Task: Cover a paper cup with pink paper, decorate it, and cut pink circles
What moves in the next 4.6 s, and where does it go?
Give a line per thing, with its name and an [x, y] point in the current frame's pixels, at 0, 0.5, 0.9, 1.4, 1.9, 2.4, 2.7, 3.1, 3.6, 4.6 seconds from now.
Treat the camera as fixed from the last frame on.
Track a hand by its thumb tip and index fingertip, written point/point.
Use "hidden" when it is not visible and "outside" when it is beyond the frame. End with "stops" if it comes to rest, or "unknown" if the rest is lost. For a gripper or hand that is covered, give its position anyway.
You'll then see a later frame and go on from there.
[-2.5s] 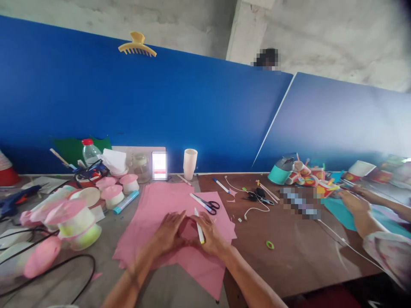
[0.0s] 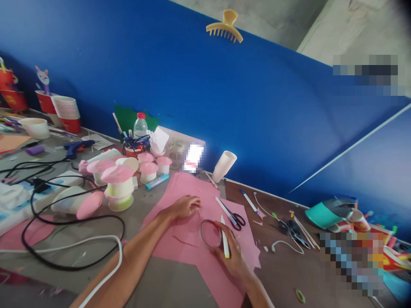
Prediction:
white pen with yellow end: [225, 238] [224, 237] [233, 238] [244, 235] [238, 232] [237, 236] [236, 236] [239, 243] [249, 239] [205, 264]
left hand: [197, 210]/[203, 205] [210, 245]/[217, 218] [209, 248]/[217, 218] [205, 246]/[215, 217] [203, 242]/[213, 215] [207, 247]/[214, 217] [208, 247]/[214, 216] [207, 247]/[213, 216] [204, 243]/[213, 216] [210, 249]/[215, 218]
right hand: [213, 244]/[216, 223] [211, 243]/[214, 222] [222, 237]/[225, 218] [241, 224]/[232, 229] [232, 225]/[227, 225] [232, 229]/[228, 232] [232, 229]/[228, 233] [234, 238]/[233, 243] [245, 231]/[240, 238] [200, 258]/[196, 256]

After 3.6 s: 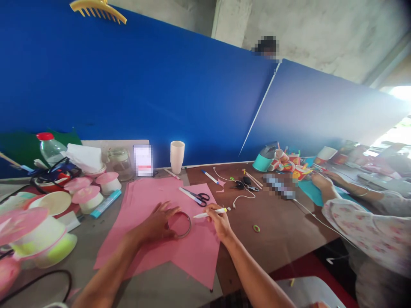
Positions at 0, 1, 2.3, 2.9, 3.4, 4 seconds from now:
white pen with yellow end: [210, 213] [178, 258] [189, 212] [188, 217] stops
left hand: [177, 238]/[181, 209] [181, 240]/[183, 210] [180, 240]/[184, 210] [180, 242]/[184, 209] [175, 231]/[181, 213] [184, 238]/[190, 224]
right hand: [205, 208]/[204, 216] [172, 255]/[168, 256] [186, 213]/[181, 205] [185, 220]/[178, 211] [186, 219]/[178, 212] [190, 219]/[179, 212]

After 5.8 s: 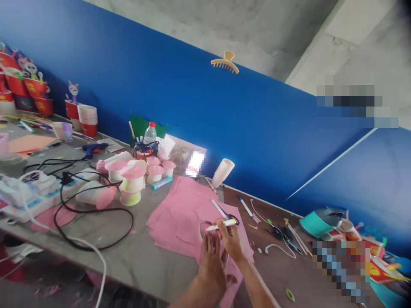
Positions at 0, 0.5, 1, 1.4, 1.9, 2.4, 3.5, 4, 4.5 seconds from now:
thin tape ring: [207, 230] [207, 230] [208, 230] [208, 230] [208, 231] [211, 229] [180, 187] stops
white pen with yellow end: [221, 225] [204, 226] [202, 219] [213, 209] [233, 219] [242, 227] [233, 228] [226, 228] [228, 228]
pink paper sheet: [196, 228] [196, 228] [196, 228] [196, 228] [196, 228] [196, 228] [196, 228] [204, 226] [211, 226]
left hand: [237, 278]/[227, 246] [234, 280]/[228, 249] [237, 278]/[232, 248] [238, 277]/[230, 247] [235, 278]/[229, 245] [215, 253]/[219, 242] [186, 214]/[189, 209] [205, 209]/[204, 205] [216, 211]/[215, 217]
right hand: [221, 219]/[213, 226] [198, 224]/[204, 239] [196, 216]/[200, 229] [209, 205]/[213, 215] [228, 211]/[226, 223] [241, 221]/[230, 218] [229, 224]/[225, 216] [224, 226]/[221, 216] [225, 227]/[222, 216]

